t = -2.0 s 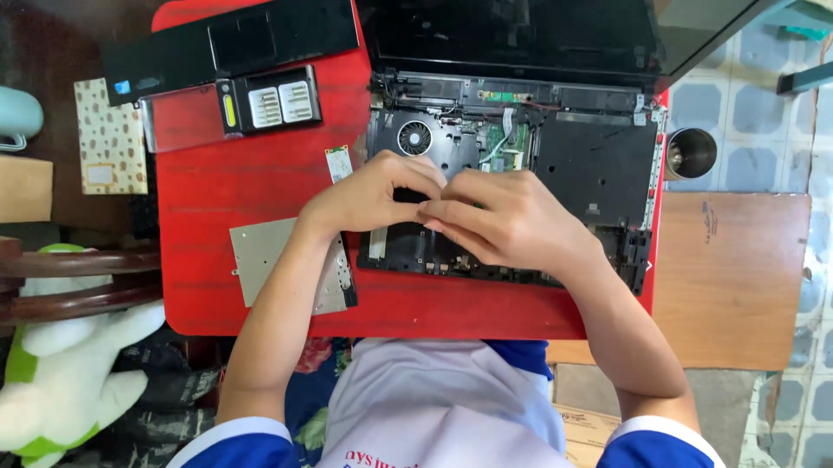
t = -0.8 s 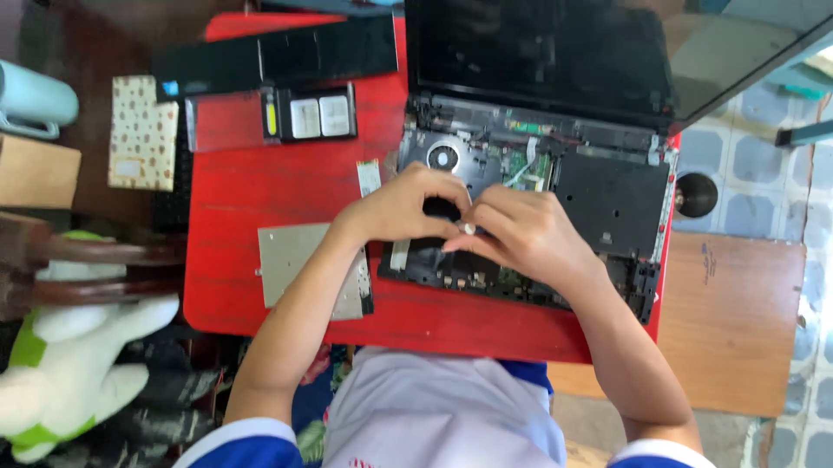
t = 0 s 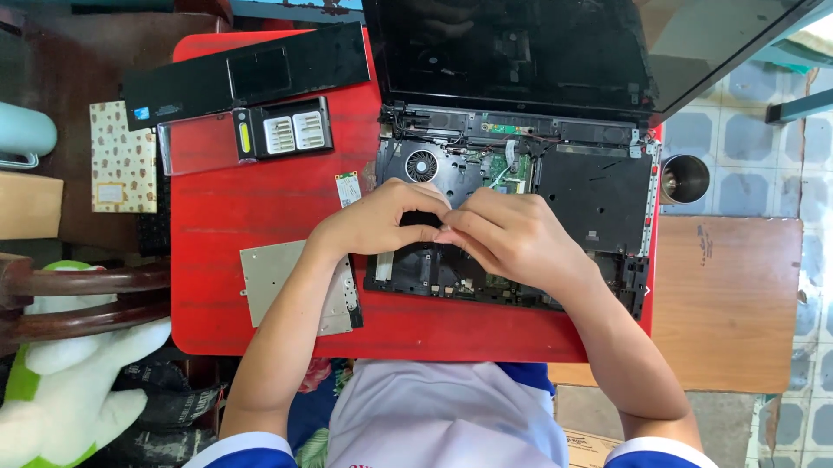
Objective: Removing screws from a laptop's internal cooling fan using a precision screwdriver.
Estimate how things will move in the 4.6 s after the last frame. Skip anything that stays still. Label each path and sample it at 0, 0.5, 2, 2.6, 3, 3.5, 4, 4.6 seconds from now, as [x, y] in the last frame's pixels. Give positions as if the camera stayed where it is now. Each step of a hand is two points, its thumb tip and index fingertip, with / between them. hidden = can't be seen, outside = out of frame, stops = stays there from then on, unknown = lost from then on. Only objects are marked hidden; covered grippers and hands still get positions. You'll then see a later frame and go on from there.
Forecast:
silver precision screwdriver: [445, 229] [450, 230] [450, 245] [448, 229] [450, 231] [457, 229] [456, 230] [454, 222]
right hand: [443, 228]/[447, 228] [433, 239]/[462, 230] [453, 247]/[446, 248] [449, 231]/[463, 231] [445, 234]/[476, 236] [444, 233]/[479, 236] [445, 233]/[479, 234] [462, 217]/[448, 219]

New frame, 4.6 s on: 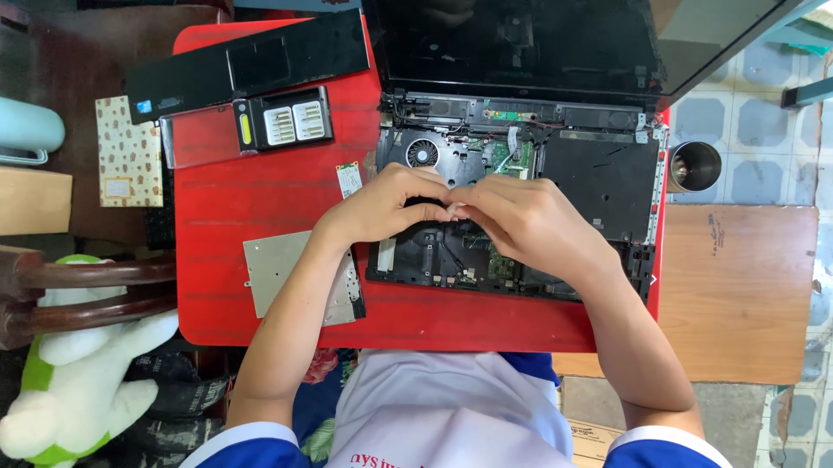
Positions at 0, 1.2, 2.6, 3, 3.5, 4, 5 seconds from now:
right hand: [462, 205]/[448, 207] [446, 215]/[457, 215] [459, 204]/[450, 205] [464, 202]/[459, 201] [459, 208]/[466, 207] [458, 214]/[468, 208] [461, 205]/[452, 201]

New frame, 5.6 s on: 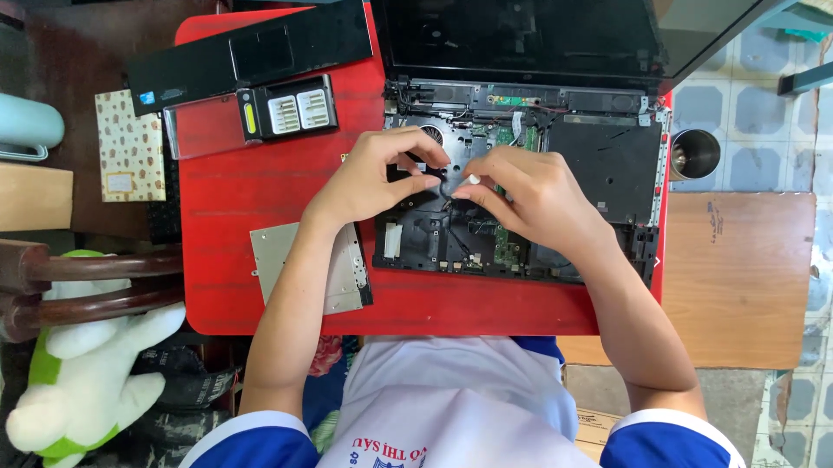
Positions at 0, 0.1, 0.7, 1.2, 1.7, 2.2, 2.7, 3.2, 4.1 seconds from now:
silver precision screwdriver: [467, 183] [466, 185] [469, 181] [469, 184] [461, 192] [455, 198] [452, 205] [454, 212] hidden
left hand: [440, 183]/[446, 163] [442, 192]/[447, 174] [446, 202]/[445, 198] [446, 201]/[446, 201] [446, 210]/[445, 206] [446, 211]/[443, 209] [448, 215]/[442, 207] [464, 226]/[448, 211] [459, 221]/[450, 215]
right hand: [459, 185]/[460, 176] [458, 187]/[460, 179] [459, 185]/[461, 176] [461, 187]/[463, 176] [451, 194]/[464, 192] [448, 199]/[457, 196] [444, 202]/[454, 203] [437, 208]/[468, 217] [439, 207]/[453, 209]

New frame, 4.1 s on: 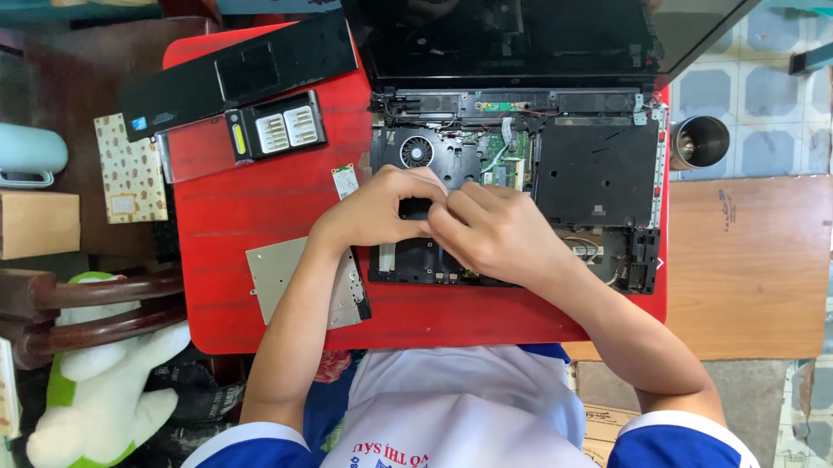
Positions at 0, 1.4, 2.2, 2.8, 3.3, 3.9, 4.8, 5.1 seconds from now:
right hand: [430, 222]/[444, 223] [440, 215]/[459, 214] [451, 215]/[437, 220] [426, 231]/[443, 229] [417, 246]/[436, 214] [423, 233]/[444, 232] [444, 214]/[431, 220] [440, 217]/[448, 222]

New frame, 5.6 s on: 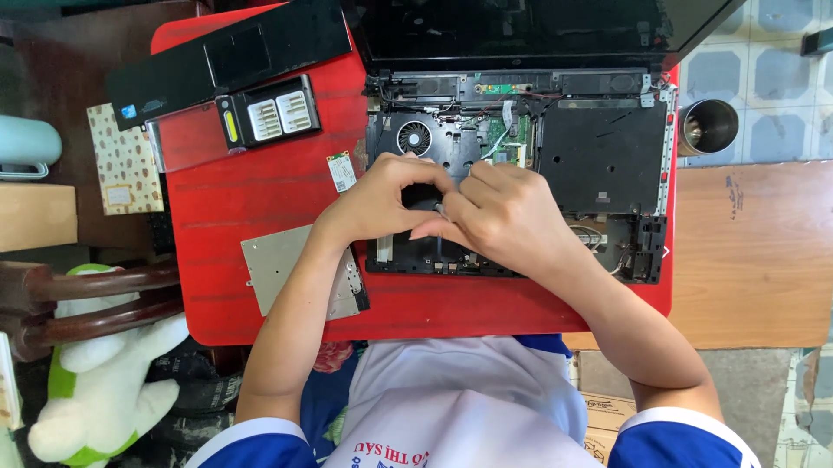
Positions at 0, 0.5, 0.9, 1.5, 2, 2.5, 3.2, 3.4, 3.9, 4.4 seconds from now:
left hand: [458, 224]/[452, 210] [454, 209]/[451, 216] [458, 223]/[447, 204] [450, 217]/[442, 218] [445, 215]/[436, 223] [448, 229]/[454, 206] [448, 217]/[446, 221] [451, 220]/[451, 217] [451, 220]/[451, 214] [452, 208]/[459, 210]
right hand: [417, 222]/[463, 216] [456, 204]/[451, 210] [445, 195]/[458, 205] [418, 220]/[446, 210] [469, 201]/[442, 215] [424, 212]/[448, 219] [441, 220]/[443, 223] [436, 206]/[458, 211] [428, 217]/[459, 207] [457, 201]/[461, 205]

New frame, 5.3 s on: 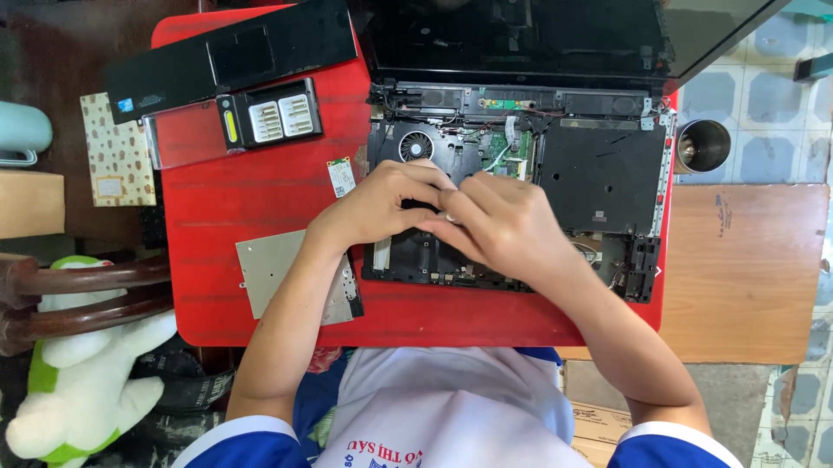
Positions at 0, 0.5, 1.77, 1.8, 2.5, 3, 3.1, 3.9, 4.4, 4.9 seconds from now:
left hand: [451, 221]/[451, 223] [447, 225]/[451, 231] [439, 233]/[429, 235] [441, 233]/[428, 236] [444, 238]/[439, 230] [448, 237]/[439, 228] [445, 236]/[436, 224] [442, 224]/[438, 228] [448, 232]/[445, 220] [445, 230]/[440, 228]
right hand: [425, 218]/[450, 211] [448, 219]/[442, 224] [423, 221]/[429, 219] [423, 220]/[428, 215] [413, 238]/[436, 220] [437, 219]/[443, 225] [432, 219]/[443, 229] [439, 234]/[443, 235] [436, 222]/[456, 228] [424, 233]/[450, 222]

